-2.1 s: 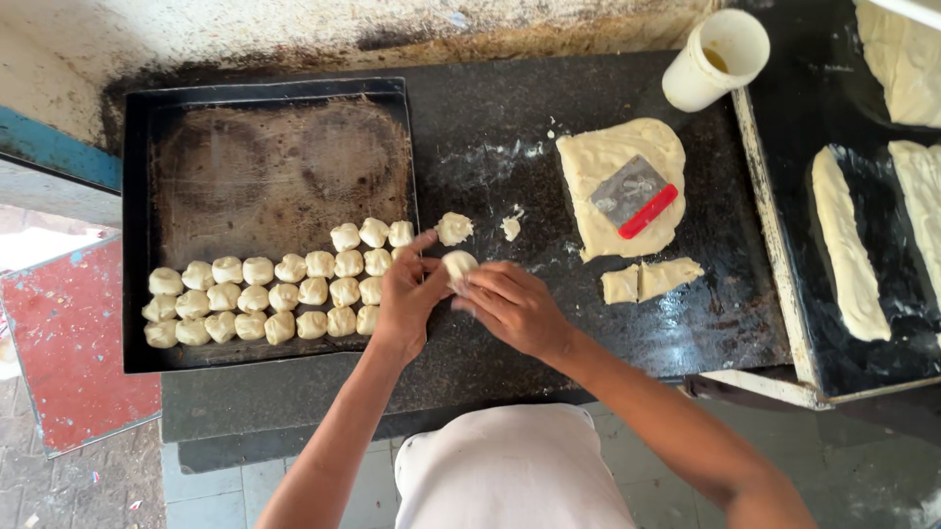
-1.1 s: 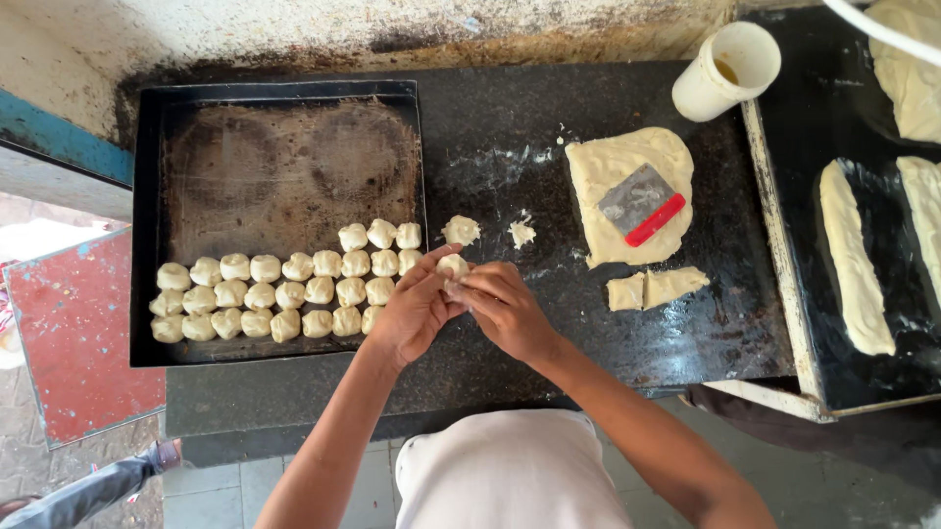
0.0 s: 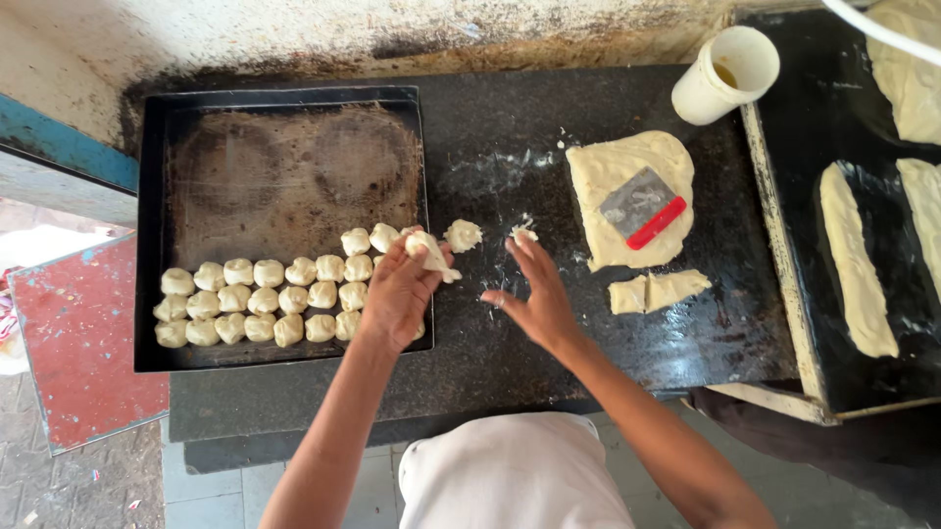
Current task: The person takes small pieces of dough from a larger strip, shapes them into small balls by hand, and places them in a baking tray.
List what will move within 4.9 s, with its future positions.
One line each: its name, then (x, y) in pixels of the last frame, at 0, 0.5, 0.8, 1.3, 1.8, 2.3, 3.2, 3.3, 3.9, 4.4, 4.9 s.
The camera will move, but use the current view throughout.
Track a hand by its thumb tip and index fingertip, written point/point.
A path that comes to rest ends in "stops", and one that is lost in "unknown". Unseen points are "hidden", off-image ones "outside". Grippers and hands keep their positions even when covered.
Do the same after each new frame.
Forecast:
small dough ball: (428, 251) (456, 285) (451, 293) (382, 274) (350, 264) (298, 247) stops
small dough piece: (628, 295) (628, 295) (628, 295) (628, 295) (628, 295) (518, 293) (443, 274) (438, 280) (447, 272) (428, 271) (437, 275)
left hand: (420, 246)/(424, 228) (459, 287)/(472, 266) (454, 295)/(469, 271) (385, 257)/(404, 257) (355, 247)/(343, 217) (510, 307)/(517, 268) (443, 293)/(437, 285) (435, 262)/(433, 256) (444, 278)/(433, 279) (427, 281)/(429, 243) (435, 285)/(439, 262)
right hand: (483, 303)/(501, 250) (471, 275)/(463, 265) (463, 292)/(462, 280) (507, 241)/(513, 212) (582, 315)/(588, 297) (530, 272)/(523, 260) (444, 294)/(454, 278) (435, 311)/(449, 306) (464, 279)/(453, 273) (442, 314)/(439, 291) (456, 301)/(446, 292)

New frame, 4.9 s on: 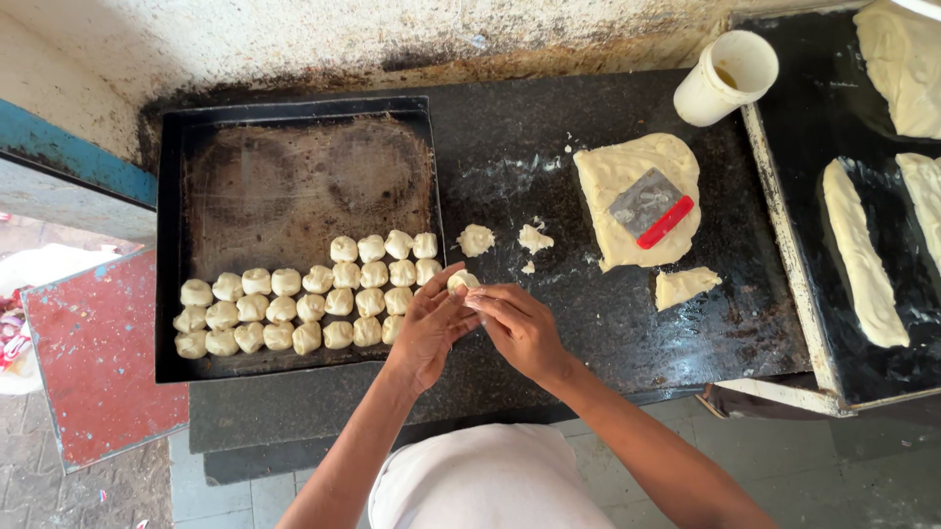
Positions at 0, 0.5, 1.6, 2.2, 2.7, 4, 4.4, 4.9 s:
small dough piece: (462, 284) (437, 307) (326, 263) stops
tapered dough piece: (685, 287) (685, 287) (685, 287) (560, 329) (563, 306) (541, 289) (546, 312) (587, 289)
metal dough scraper with red handle: (650, 209) (650, 209) (650, 209) (650, 209) (650, 209) (628, 229) (625, 218) (625, 218)
left hand: (458, 294)/(459, 272) (450, 317)/(455, 279) (351, 282)/(329, 251) (545, 338)/(553, 287) (525, 319)/(510, 315) (526, 302)/(528, 290) (511, 305)/(512, 281) (427, 260)/(443, 232)
right hand: (479, 309)/(471, 300) (472, 269)/(448, 256) (616, 307)/(620, 290) (566, 318)/(571, 282) (575, 294)/(580, 285) (644, 235)/(707, 224) (536, 289)/(526, 275) (571, 279)/(568, 258)

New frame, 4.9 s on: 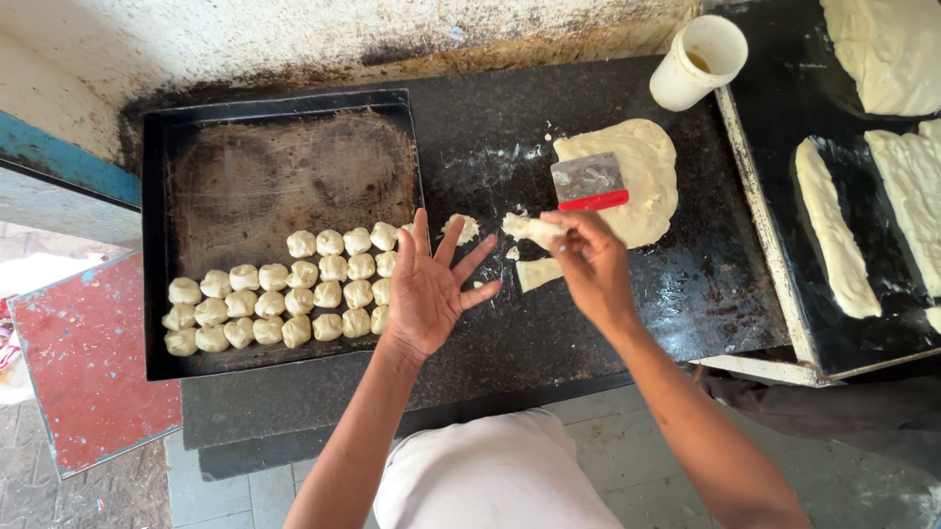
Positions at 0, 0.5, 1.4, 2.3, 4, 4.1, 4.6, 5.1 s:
tapered dough piece: (541, 231) (537, 257) (488, 233) (471, 229) hidden (258, 236) (276, 254) (276, 254)
small dough piece: (538, 273) (538, 273) (538, 273) (538, 273) (538, 273) (538, 273) (546, 258) (471, 213)
left hand: (400, 228)/(418, 206) (382, 211)/(420, 147) (479, 271)/(490, 226) (465, 244)/(476, 235) (288, 259)/(310, 216) (269, 242)/(261, 222) (322, 258)/(303, 216) (443, 274)/(443, 255)
right hand: (545, 245)/(541, 226) (538, 261)/(534, 237) (502, 253)/(494, 223) (480, 286)/(471, 262) (530, 249)/(517, 244) (542, 261)/(530, 256) (537, 285)/(537, 268) (464, 314)/(459, 258)

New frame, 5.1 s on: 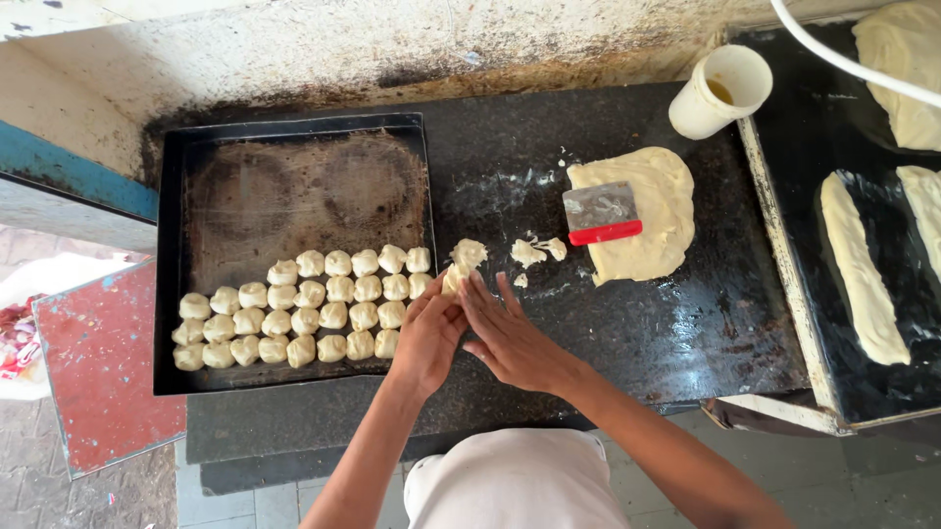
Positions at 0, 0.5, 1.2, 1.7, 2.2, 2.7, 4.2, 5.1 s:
small dough piece: (457, 275) (472, 299) (475, 290) (440, 273) (471, 300) (456, 303) (256, 271) (256, 271)
metal dough scraper with red handle: (601, 213) (601, 213) (601, 213) (601, 213) (601, 213) (601, 213) (599, 206) (647, 139)
left hand: (447, 298)/(449, 276) (463, 302)/(474, 283) (474, 324)/(473, 289) (445, 289)/(436, 270) (463, 307)/(461, 306) (448, 309)/(450, 282) (292, 272)/(258, 245) (480, 376)/(480, 344)
right hand: (466, 341)/(462, 286) (478, 333)/(471, 308) (486, 296)/(483, 264) (503, 319)/(515, 268) (482, 304)/(466, 286) (474, 327)/(466, 314) (611, 218)/(643, 208) (638, 149)/(657, 127)

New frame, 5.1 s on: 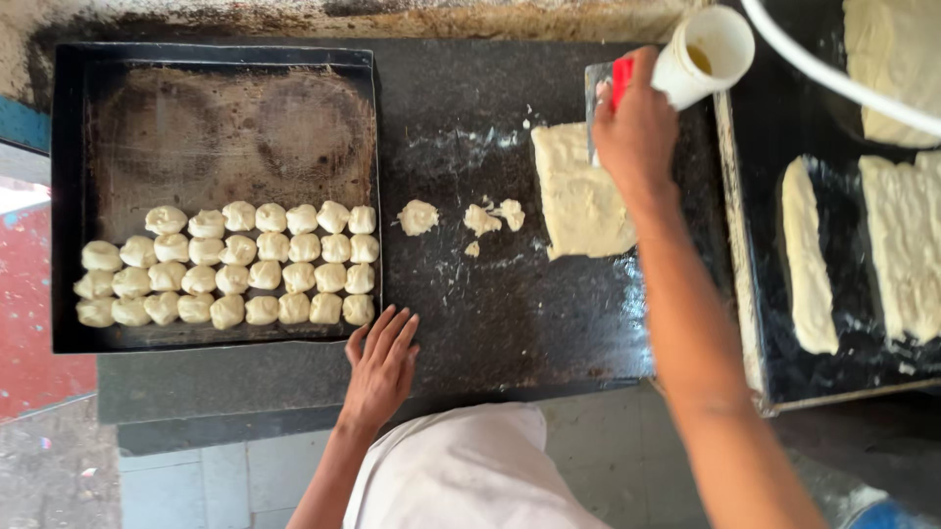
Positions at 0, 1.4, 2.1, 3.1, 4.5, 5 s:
metal dough scraper with red handle: (606, 103) (618, 190) (618, 190) (597, 180) (526, 265) (591, 278)
long dough strip: hidden (549, 209) (508, 335) (498, 322) stops
small dough piece: hidden hidden hidden hidden (407, 303) (411, 284)
left hand: (413, 348)/(413, 316) (432, 371)/(432, 335) (499, 348)/(493, 320) (452, 324)/(431, 289) (407, 315)/(407, 298) (386, 298)/(397, 271)
right hand: (598, 113)/(619, 90) (529, 169)/(555, 143) (541, 298)/(512, 280) (582, 186)/(601, 164) (537, 245)/(560, 229) (601, 254)/(624, 240)

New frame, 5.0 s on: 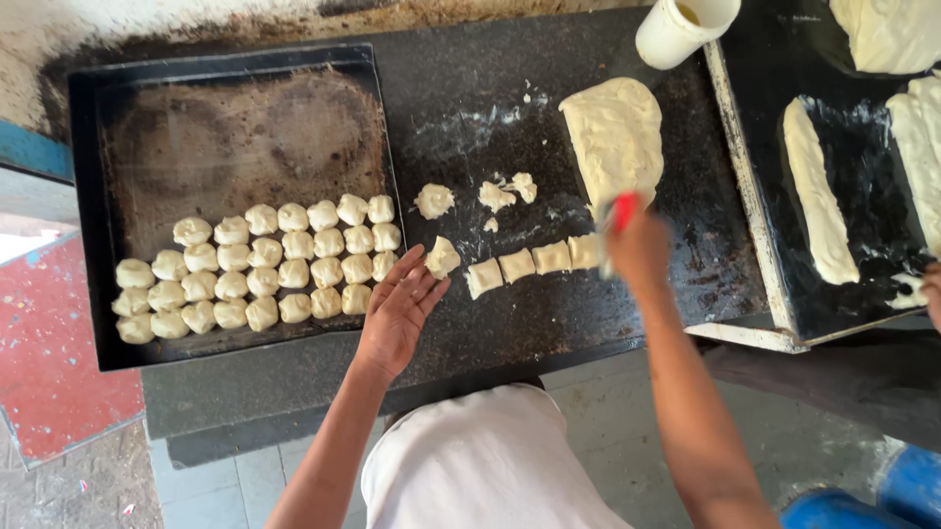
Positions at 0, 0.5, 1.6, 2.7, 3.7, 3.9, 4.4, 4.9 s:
metal dough scraper with red handle: (616, 231) (612, 173) stops
small dough piece: (441, 259) (424, 258) (448, 260) (413, 235) (416, 271) (364, 264) (267, 251) (169, 238)
small square dough piece: (484, 276) (484, 276) (484, 276) (484, 276) (484, 276) (484, 276) (484, 276) (435, 252)
left hand: (420, 274)/(425, 249) (411, 268)/(408, 253) (435, 263)/(452, 242) (424, 247)/(419, 222) (424, 291)/(436, 249) (278, 242)/(294, 220) (185, 238)/(153, 201) (438, 265)/(444, 251)
right hand: (619, 213)/(639, 196) (553, 201)/(551, 191) (460, 253)/(454, 231) (485, 255)/(489, 212) (431, 268)/(419, 229) (477, 247)/(469, 229) (508, 269)/(512, 247) (480, 250)/(482, 241)

